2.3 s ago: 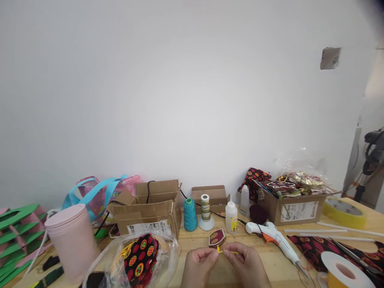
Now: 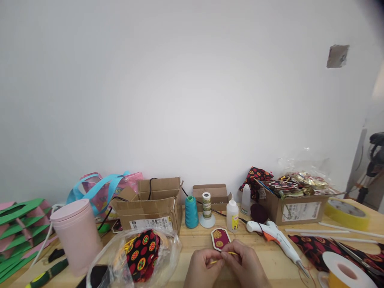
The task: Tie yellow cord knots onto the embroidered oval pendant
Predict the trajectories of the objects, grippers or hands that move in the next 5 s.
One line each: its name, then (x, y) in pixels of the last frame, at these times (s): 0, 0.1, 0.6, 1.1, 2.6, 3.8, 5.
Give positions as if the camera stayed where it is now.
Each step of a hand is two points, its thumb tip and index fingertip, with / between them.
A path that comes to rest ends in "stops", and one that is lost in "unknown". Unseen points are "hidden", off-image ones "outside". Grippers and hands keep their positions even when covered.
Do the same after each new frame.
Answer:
left hand: (226, 259)/(228, 258) (226, 259)/(230, 258) (226, 257)/(229, 260) (222, 256)/(227, 259) (223, 254)/(226, 257) (221, 257)/(228, 260) (223, 252)/(225, 252)

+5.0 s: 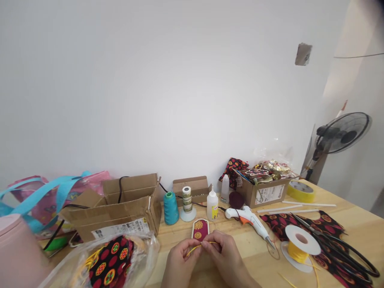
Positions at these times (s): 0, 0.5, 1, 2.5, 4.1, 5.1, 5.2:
maroon embroidered oval pendant: (200, 230) (200, 232) (200, 238) (201, 235) stops
yellow cord: (199, 245) (199, 249) (197, 253) (199, 251) (197, 248) (200, 248) (200, 248)
left hand: (204, 244)/(205, 244) (201, 249)/(205, 249) (201, 253)/(202, 251) (200, 253)/(202, 251) (194, 246)/(193, 246) (195, 248)/(198, 250) (195, 247)/(199, 250)
right hand: (205, 241)/(201, 245) (202, 243)/(200, 248) (200, 252)/(199, 252) (200, 246)/(199, 250) unknown

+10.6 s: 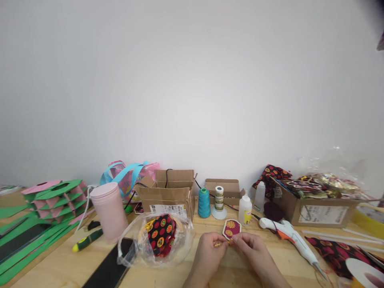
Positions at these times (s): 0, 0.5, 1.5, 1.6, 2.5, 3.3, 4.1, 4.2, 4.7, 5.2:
left hand: (227, 242)/(231, 245) (227, 242)/(230, 244) (228, 241)/(232, 245) (227, 240)/(231, 244) (229, 239)/(234, 244) (229, 239)/(229, 240) stops

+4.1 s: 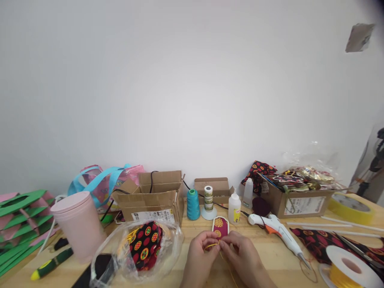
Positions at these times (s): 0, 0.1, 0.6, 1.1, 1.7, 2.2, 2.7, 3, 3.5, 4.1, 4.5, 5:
yellow cord: (217, 245) (218, 246) (218, 249) (221, 249) (220, 252) (222, 253) (222, 250) (222, 250) (220, 248) stops
left hand: (220, 244)/(219, 237) (220, 243)/(219, 238) (219, 242)/(216, 239) (219, 244)/(219, 240) (217, 250)/(220, 244) (216, 253)/(223, 254) (218, 250)/(224, 255) (219, 249)/(224, 252) (217, 246)/(220, 252) (220, 246)/(224, 246) (222, 246)/(223, 246) (220, 243)/(222, 245)
right hand: (223, 241)/(217, 247) (223, 241)/(217, 247) (252, 250)/(252, 251) (234, 240)/(234, 242) (232, 255)/(221, 246) (238, 253)/(227, 255) (236, 248)/(229, 251) (232, 249)/(226, 251) (227, 243)/(223, 249) (227, 242)/(222, 247) stops

